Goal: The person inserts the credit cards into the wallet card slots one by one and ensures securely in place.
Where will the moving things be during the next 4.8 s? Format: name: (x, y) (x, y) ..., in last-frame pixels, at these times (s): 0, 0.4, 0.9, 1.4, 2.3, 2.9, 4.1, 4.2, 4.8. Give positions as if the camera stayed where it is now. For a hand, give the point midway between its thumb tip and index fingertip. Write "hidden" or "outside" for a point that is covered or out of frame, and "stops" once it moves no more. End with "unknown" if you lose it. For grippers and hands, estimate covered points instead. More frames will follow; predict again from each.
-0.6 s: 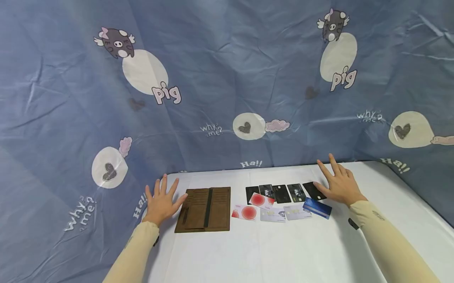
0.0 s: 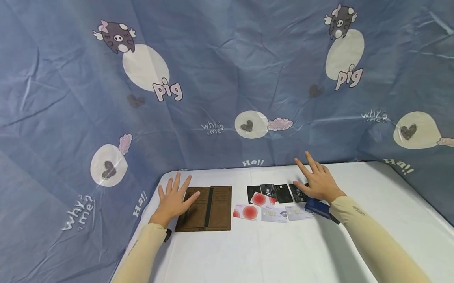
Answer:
red and white credit card: (245, 212) (245, 212) (245, 212) (245, 212) (242, 212) (242, 211) (223, 200) (222, 200) (209, 202)
brown leather wallet: (206, 208) (206, 208) (206, 208) (206, 208) (207, 209) (208, 215) (212, 220) stops
left hand: (189, 186) (191, 199) (195, 214) (195, 216) (195, 214) (196, 221) (195, 226) stops
right hand: (290, 171) (268, 177) (250, 187) (238, 196) (235, 210) (237, 208) (218, 191) (217, 191) (207, 195)

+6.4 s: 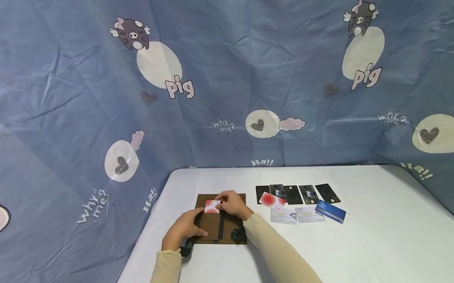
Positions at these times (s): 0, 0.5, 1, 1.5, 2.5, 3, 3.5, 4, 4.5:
right hand: (211, 204) (210, 209) (208, 214) (208, 215) (207, 217) (207, 217) (207, 217) (216, 210) (239, 199)

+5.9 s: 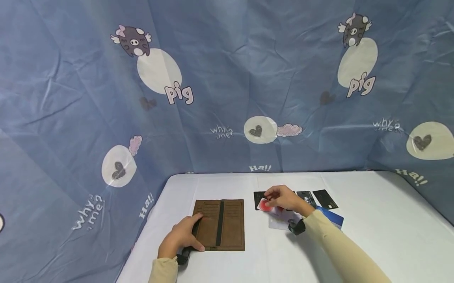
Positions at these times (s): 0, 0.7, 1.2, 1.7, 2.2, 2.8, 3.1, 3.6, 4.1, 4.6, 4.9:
red and white credit card: (269, 206) (268, 207) (267, 206) (265, 205) (261, 199) (242, 197) (235, 198) (226, 202) (221, 201) (214, 203) (211, 204)
right hand: (261, 201) (262, 204) (262, 207) (262, 206) (255, 196) (237, 191) (230, 192) (221, 194) (217, 194) (210, 196) (207, 198)

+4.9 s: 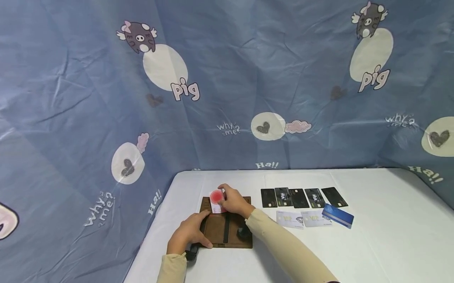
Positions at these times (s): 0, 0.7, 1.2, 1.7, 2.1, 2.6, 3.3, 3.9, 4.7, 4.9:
red and white credit card: (218, 201) (217, 202) (218, 203) (218, 205) (218, 207) (217, 208) (217, 210) stops
right hand: (214, 195) (214, 197) (217, 199) (217, 203) (217, 205) (217, 208) (214, 211) (214, 215) stops

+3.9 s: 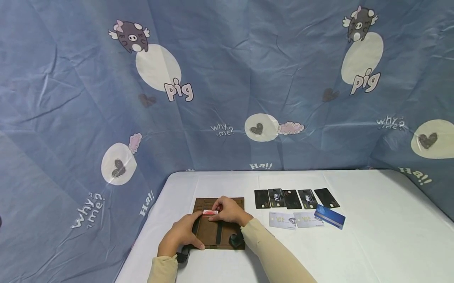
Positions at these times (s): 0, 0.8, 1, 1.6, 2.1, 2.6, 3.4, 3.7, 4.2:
right hand: (207, 216) (205, 216) (205, 216) (205, 217) (205, 217) (220, 212) (269, 203) (288, 198) (310, 204)

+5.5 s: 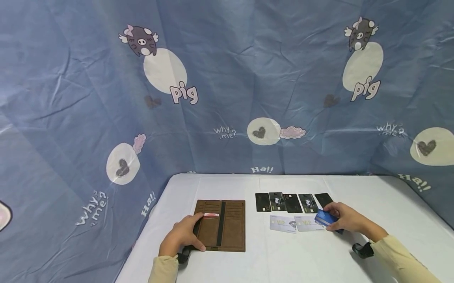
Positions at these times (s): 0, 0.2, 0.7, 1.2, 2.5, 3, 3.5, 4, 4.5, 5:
blue credit card: (327, 219) (327, 219) (326, 219) (325, 218) (300, 200) (285, 197) (275, 193) (261, 193) (246, 195) (235, 196)
right hand: (320, 220) (320, 220) (321, 221) (320, 219) (294, 194) (280, 192) (269, 189) (259, 187) (245, 190) (234, 191)

